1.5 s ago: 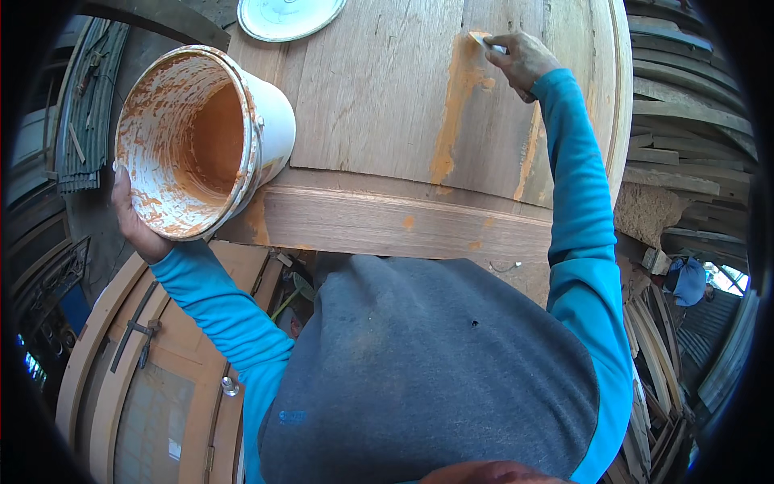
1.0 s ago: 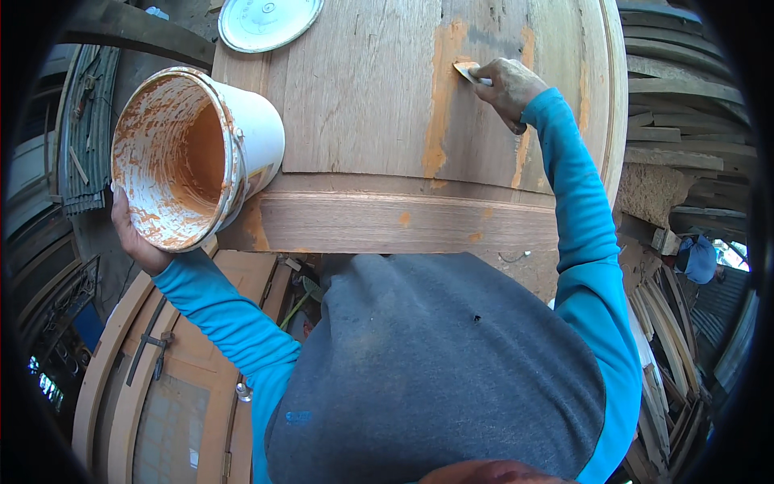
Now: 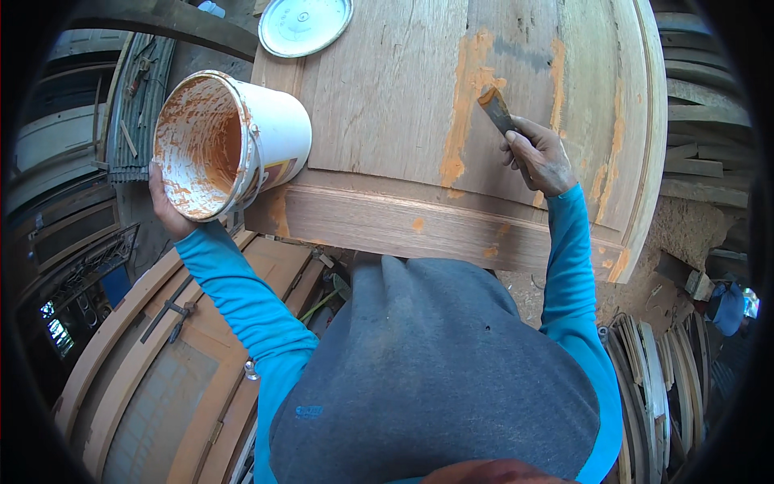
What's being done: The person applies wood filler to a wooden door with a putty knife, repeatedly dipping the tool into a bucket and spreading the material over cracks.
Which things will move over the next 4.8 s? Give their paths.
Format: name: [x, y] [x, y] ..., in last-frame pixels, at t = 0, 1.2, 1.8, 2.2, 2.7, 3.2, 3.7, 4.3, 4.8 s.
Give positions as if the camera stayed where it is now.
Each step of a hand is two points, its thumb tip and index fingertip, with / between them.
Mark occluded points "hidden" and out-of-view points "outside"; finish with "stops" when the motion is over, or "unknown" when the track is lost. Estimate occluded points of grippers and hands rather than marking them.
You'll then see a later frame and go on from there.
white plastic bucket of orange filler: [230, 143] [223, 137] [217, 145] [196, 155] [231, 136] [238, 118] [237, 121] [238, 125] [229, 137]
putty knife: [503, 121] [488, 62] [470, 65] [472, 126] [497, 267] [458, 264] [498, 280] [445, 268] [449, 188]
left hand: [151, 167]/[169, 139] [162, 156]/[183, 132] [172, 148]/[192, 126] [176, 151]/[177, 119] [163, 151]/[165, 121] [157, 140]/[165, 108] [175, 133]/[162, 113] [164, 147]/[165, 116] [160, 159]/[164, 126]
right hand: [510, 133]/[502, 119] [512, 69]/[489, 52] [466, 81]/[466, 58] [447, 122]/[464, 99] [478, 268]/[507, 256] [449, 275]/[462, 262] [496, 289]/[497, 281] [444, 278]/[443, 275] [451, 204]/[446, 202]

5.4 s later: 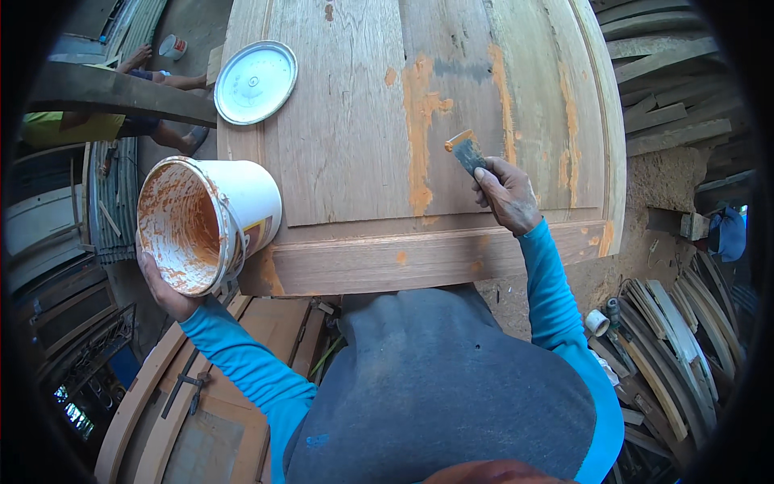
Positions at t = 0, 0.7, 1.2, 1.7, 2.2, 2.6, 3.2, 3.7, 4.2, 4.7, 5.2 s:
white plastic bucket of orange filler: [207, 223] [208, 219] [194, 246] [192, 259] [194, 249] [196, 244] [197, 230] [198, 249] [193, 255] [195, 257] [204, 230]
putty knife: [472, 157] [523, 85] outside outside outside outside outside outside outside outside [487, 7]
left hand: [143, 259]/[144, 231] [136, 238]/[140, 219] [130, 263]/[133, 254] [128, 269]/[132, 263] [127, 265]/[129, 260] [126, 269]/[126, 261] [129, 263]/[129, 253] [128, 278]/[128, 270] [127, 281]/[126, 272] [126, 277]/[124, 271] [130, 269]/[130, 258]
right hand: [479, 170]/[474, 172] [529, 95]/[523, 98] outside outside outside outside outside [516, 2]/outside outside outside [493, 13]/[498, 14]

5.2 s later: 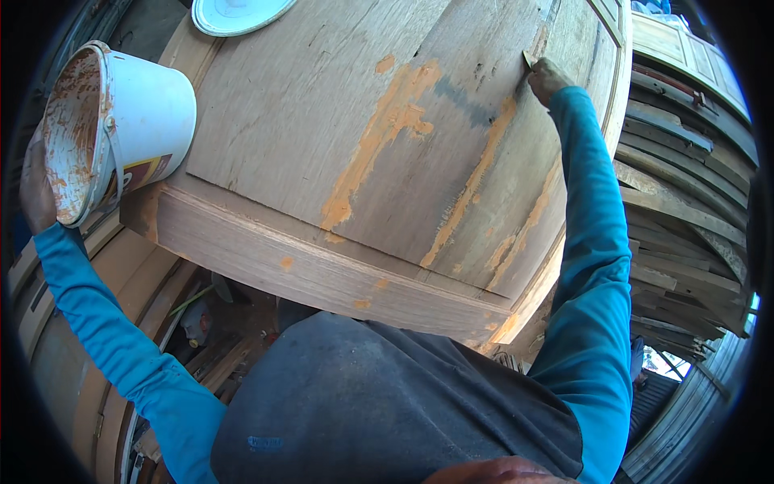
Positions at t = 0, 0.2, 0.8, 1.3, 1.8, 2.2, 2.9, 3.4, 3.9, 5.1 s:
white plastic bucket of orange filler: [117, 131] [120, 129] [71, 191] [74, 200] [77, 215] [98, 208] [110, 157] [104, 174] [101, 173] hidden
putty knife: [531, 62] [517, 94] hidden hidden [150, 160] [272, 129] [491, 126] [531, 68] [527, 76] [537, 57]
left hand: [36, 148]/[43, 133] [43, 142]/[54, 114] [61, 222]/[46, 159] [94, 247]/[60, 182] [87, 255]/[61, 197] [104, 277]/[79, 211] [49, 204]/[45, 177] [42, 216]/[40, 193] [39, 217]/[37, 195] unknown
right hand: [532, 71]/[536, 74] [523, 109]/[523, 103] [171, 136]/[166, 120] [162, 208]/[174, 204] [154, 166]/[159, 155] [167, 181]/[165, 175] [507, 131]/[485, 113] [555, 85]/[540, 65] [544, 95]/[532, 76] [560, 75]/[546, 58]

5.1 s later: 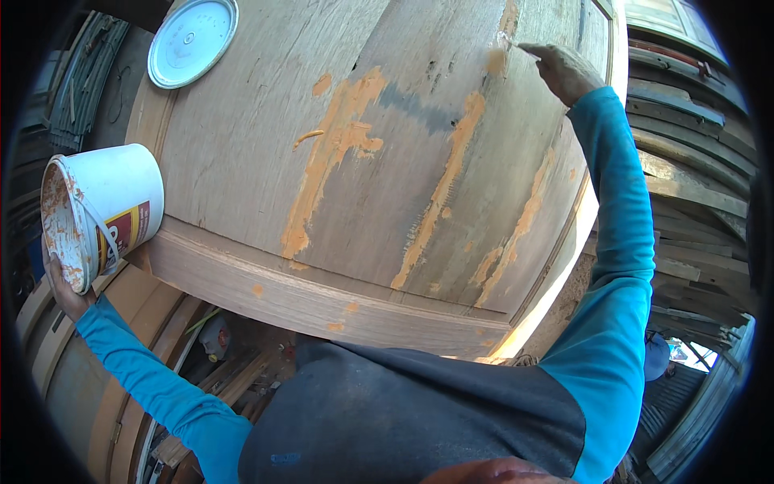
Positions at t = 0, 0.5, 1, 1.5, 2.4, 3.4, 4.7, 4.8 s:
white plastic bucket of orange filler: hidden hidden [104, 214] [100, 213] [108, 191] [108, 213] stops
putty knife: [513, 45] [522, 28] [512, 42] [507, 47] [413, 141] outside outside outside
right hand: [541, 60]/[524, 44] [545, 40]/[528, 25] [532, 62]/[516, 44] [522, 58]/[517, 50] [430, 155]/[426, 145] outside outside outside

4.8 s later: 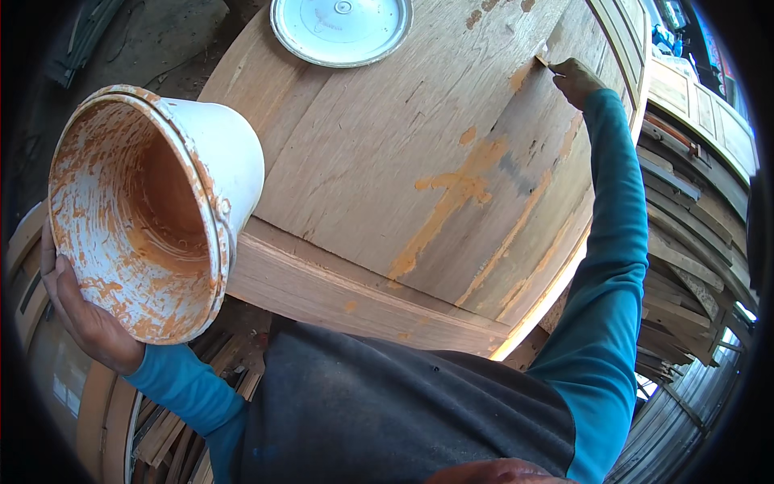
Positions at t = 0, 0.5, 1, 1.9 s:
white plastic bucket of orange filler: [155, 208] [155, 202] [153, 183] [159, 317]
putty knife: [545, 63] [537, 81] [524, 90] [184, 228]
left hand: [56, 262]/[57, 217] [57, 259]/[54, 214] [58, 239]/[56, 193] [131, 336]/[79, 273]
right hand: [556, 75]/[551, 63] [549, 97]/[542, 80] [533, 110]/[529, 96] [265, 251]/[197, 209]

